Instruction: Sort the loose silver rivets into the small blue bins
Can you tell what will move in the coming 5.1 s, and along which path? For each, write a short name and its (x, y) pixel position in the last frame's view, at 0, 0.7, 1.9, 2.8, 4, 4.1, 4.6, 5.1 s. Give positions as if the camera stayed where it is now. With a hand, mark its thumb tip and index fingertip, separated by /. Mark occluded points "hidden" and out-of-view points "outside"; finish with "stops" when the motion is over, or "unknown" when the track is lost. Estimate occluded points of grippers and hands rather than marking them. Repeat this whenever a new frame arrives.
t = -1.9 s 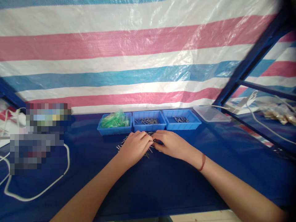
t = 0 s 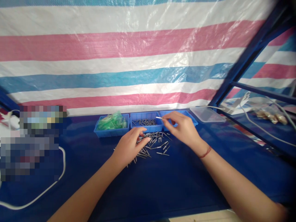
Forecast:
left hand: (148, 140)/(147, 132) (149, 149)/(147, 149) (143, 140)/(145, 140) (141, 139)/(142, 139) (141, 144)/(141, 147) (141, 141)/(142, 144) (143, 142)/(143, 142) (144, 143)/(145, 143)
right hand: (165, 121)/(162, 121) (153, 143)/(156, 145) (148, 137)/(147, 138) (149, 140)/(145, 142) (150, 142)/(149, 143) (146, 146)/(145, 145) (146, 140)/(147, 142) (148, 138)/(147, 140)

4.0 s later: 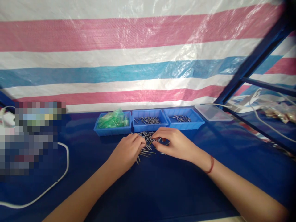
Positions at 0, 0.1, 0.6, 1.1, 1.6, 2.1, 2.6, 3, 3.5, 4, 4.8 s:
silver rivet: hidden (146, 142) (149, 139) (150, 137) (148, 138) (173, 115) hidden hidden hidden hidden hidden
left hand: (144, 144)/(144, 148) (144, 142)/(146, 144) (147, 142)/(147, 142) (148, 143)/(149, 143) (145, 140)/(146, 139) (138, 145)/(144, 144) (133, 164)/(134, 155) (142, 153)/(142, 149) (144, 143)/(146, 144) (146, 143)/(149, 142) (143, 141)/(144, 140)
right hand: (155, 143)/(153, 144) (151, 147)/(150, 145) (150, 141)/(151, 143) (153, 139)/(152, 140) (151, 141)/(149, 142) (179, 116)/(177, 116) (166, 126)/(165, 127) (155, 141)/(157, 144) (151, 146)/(149, 143) (151, 138)/(151, 139) (152, 137)/(151, 139)

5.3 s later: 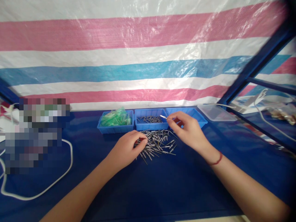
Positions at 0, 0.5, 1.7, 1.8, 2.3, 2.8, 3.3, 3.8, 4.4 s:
left hand: (146, 141)/(148, 143) (149, 153)/(150, 152) (148, 139)/(148, 139) (147, 139)/(148, 140) (146, 137)/(146, 137) (152, 154)/(155, 147) (153, 153)/(152, 153) (146, 138)/(148, 138) (151, 142)/(152, 144)
right hand: (169, 121)/(168, 123) (176, 116)/(177, 115) (149, 143)/(149, 146) (149, 144)/(148, 146) (153, 138)/(153, 139) (187, 109)/(188, 110) (167, 123)/(165, 123) (151, 143)/(148, 142) (157, 138)/(157, 142)

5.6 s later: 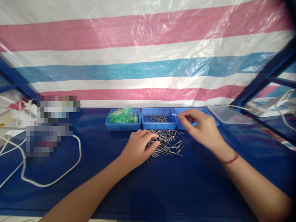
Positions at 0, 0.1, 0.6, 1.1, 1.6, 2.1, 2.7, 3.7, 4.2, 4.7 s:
left hand: (158, 143)/(159, 138) (160, 149)/(161, 143) (160, 151)/(158, 152) (158, 151)/(156, 152) (156, 140)/(156, 143) (156, 139)/(156, 140) (156, 139)/(156, 139) (158, 144)/(159, 145) (159, 142)/(157, 141) (160, 143)/(160, 143)
right hand: (181, 118)/(180, 119) (194, 111)/(195, 112) (185, 116)/(184, 117) (168, 133)/(166, 135) (160, 139)/(158, 140) (159, 137)/(159, 139) (160, 138)/(159, 139) (173, 129)/(169, 130) (161, 137)/(159, 139) (161, 138)/(160, 140)

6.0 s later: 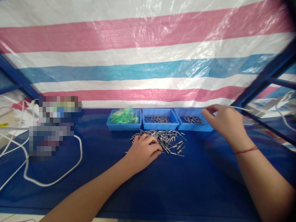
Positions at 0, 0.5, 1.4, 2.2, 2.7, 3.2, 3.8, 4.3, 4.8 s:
silver rivet: hidden hidden (161, 136) (158, 137) (166, 129) hidden hidden hidden hidden
left hand: (161, 153)/(162, 153) (159, 146)/(161, 147) (159, 140)/(161, 141) (157, 136)/(158, 136) (159, 141)/(160, 137) (161, 152)/(162, 152) (159, 143)/(158, 146) (155, 136)/(155, 136) (154, 135)/(155, 134)
right hand: (204, 111)/(206, 113) (171, 135)/(168, 137) (164, 134)/(164, 137) (157, 143)/(155, 146) (172, 126)/(171, 129) unknown

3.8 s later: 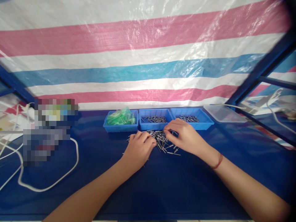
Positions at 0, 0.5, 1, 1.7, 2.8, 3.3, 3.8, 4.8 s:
silver rivet: hidden (153, 138) (153, 136) (189, 107) hidden hidden hidden hidden
silver rivet: hidden hidden hidden hidden hidden (153, 134) (157, 136) (170, 116)
left hand: (155, 144)/(154, 146) (151, 136)/(151, 136) (150, 135)/(151, 135) (148, 141)/(151, 139) (152, 142)/(152, 144) (150, 133)/(150, 134) (156, 140)/(156, 140) (149, 139)/(151, 136)
right hand: (166, 132)/(165, 134) (154, 142)/(154, 146) (155, 141)/(154, 141) (191, 110)/(191, 109) (163, 135)/(159, 137) (157, 138)/(156, 141) (159, 136)/(159, 138) (176, 121)/(174, 123)

